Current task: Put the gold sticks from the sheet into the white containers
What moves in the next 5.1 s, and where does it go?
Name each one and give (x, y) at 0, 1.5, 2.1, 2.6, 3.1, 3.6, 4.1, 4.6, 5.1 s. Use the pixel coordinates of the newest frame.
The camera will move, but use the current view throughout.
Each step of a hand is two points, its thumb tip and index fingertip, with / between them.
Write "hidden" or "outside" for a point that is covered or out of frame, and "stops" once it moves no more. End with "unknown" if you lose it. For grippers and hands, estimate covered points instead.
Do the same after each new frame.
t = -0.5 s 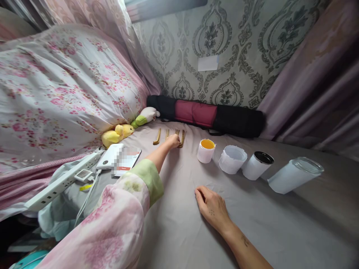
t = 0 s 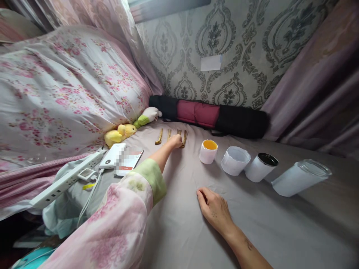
gold stick with a bent end: hidden hidden (182, 138) (185, 147) (198, 150) (217, 159) (232, 170) (232, 179) (233, 180)
right hand: (200, 193)/(199, 197) (203, 193)/(200, 199) (201, 193)/(199, 199) (203, 191)/(200, 196) (210, 187)/(206, 189) (223, 184)/(218, 181) (233, 184)/(222, 179) (232, 183)/(223, 181) (229, 182)/(222, 181)

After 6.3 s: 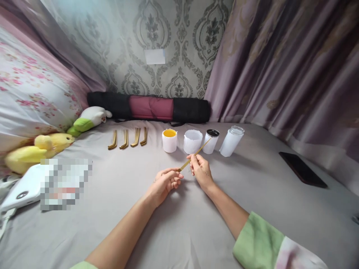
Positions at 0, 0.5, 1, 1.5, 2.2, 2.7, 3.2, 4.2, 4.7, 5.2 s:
gold stick with a bent end: (196, 153) (195, 155) (199, 161) (197, 164) (197, 164) (198, 164) (200, 165) (262, 128) (273, 117) (264, 116)
right hand: (193, 156)/(188, 159) (193, 158)/(188, 162) (196, 162)/(191, 164) (209, 153)/(203, 155) (219, 145)/(213, 148) (220, 146)/(216, 149) (224, 145)/(221, 149) (302, 107)/(295, 112) (312, 97)/(303, 102) (295, 93)/(284, 98)

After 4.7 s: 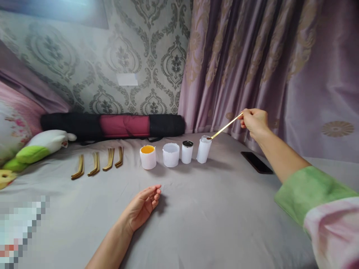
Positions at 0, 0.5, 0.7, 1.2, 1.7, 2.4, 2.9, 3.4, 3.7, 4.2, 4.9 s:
gold stick with a bent end: (226, 126) (221, 125) (218, 126) (210, 136) (208, 139) stops
right hand: (243, 111)/(239, 115) (234, 109)/(230, 112) (230, 111)/(227, 115) (217, 120)/(215, 123) (210, 126)/(210, 129) (207, 131)/(208, 133) (207, 133)/(207, 135) (207, 133)/(209, 135) (208, 131)/(209, 135) stops

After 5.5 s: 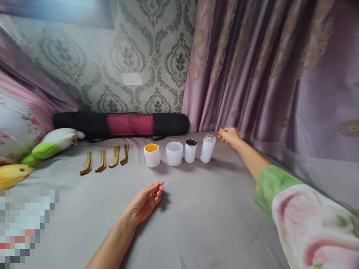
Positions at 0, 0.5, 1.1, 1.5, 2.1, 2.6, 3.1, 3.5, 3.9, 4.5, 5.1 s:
left hand: (160, 186)/(162, 183) (160, 186)/(162, 183) (160, 187)/(162, 183) (159, 186)/(162, 183) (159, 186)/(162, 183) (159, 185)/(161, 183) (159, 184)/(161, 182) (158, 183)/(160, 182) (148, 172)/(150, 172) (137, 165)/(136, 165) (121, 163)/(123, 161)
right hand: (219, 130)/(218, 134) (222, 132)/(220, 137) (223, 141)/(221, 146) (219, 150)/(216, 153) (200, 163)/(198, 167) (175, 169)/(174, 176) (171, 172)/(172, 180) stops

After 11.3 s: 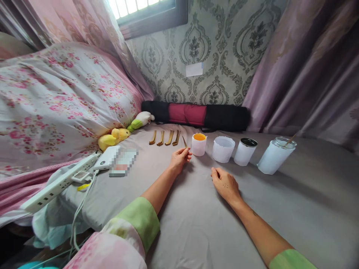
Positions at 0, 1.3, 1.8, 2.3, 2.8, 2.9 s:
gold stick with a bent end: (184, 141) (186, 140) (199, 142) (213, 147) (222, 153) (224, 154)
left hand: (190, 149)/(191, 149) (194, 163)/(196, 157) (199, 168)/(204, 163) (205, 173)/(211, 171) (207, 176)/(214, 174) (207, 177)/(214, 174)
right hand: (214, 170)/(213, 178) (215, 173)/(212, 172) (217, 169)/(212, 169) (221, 169)/(216, 166) (224, 170)/(218, 163) (224, 170)/(217, 163)

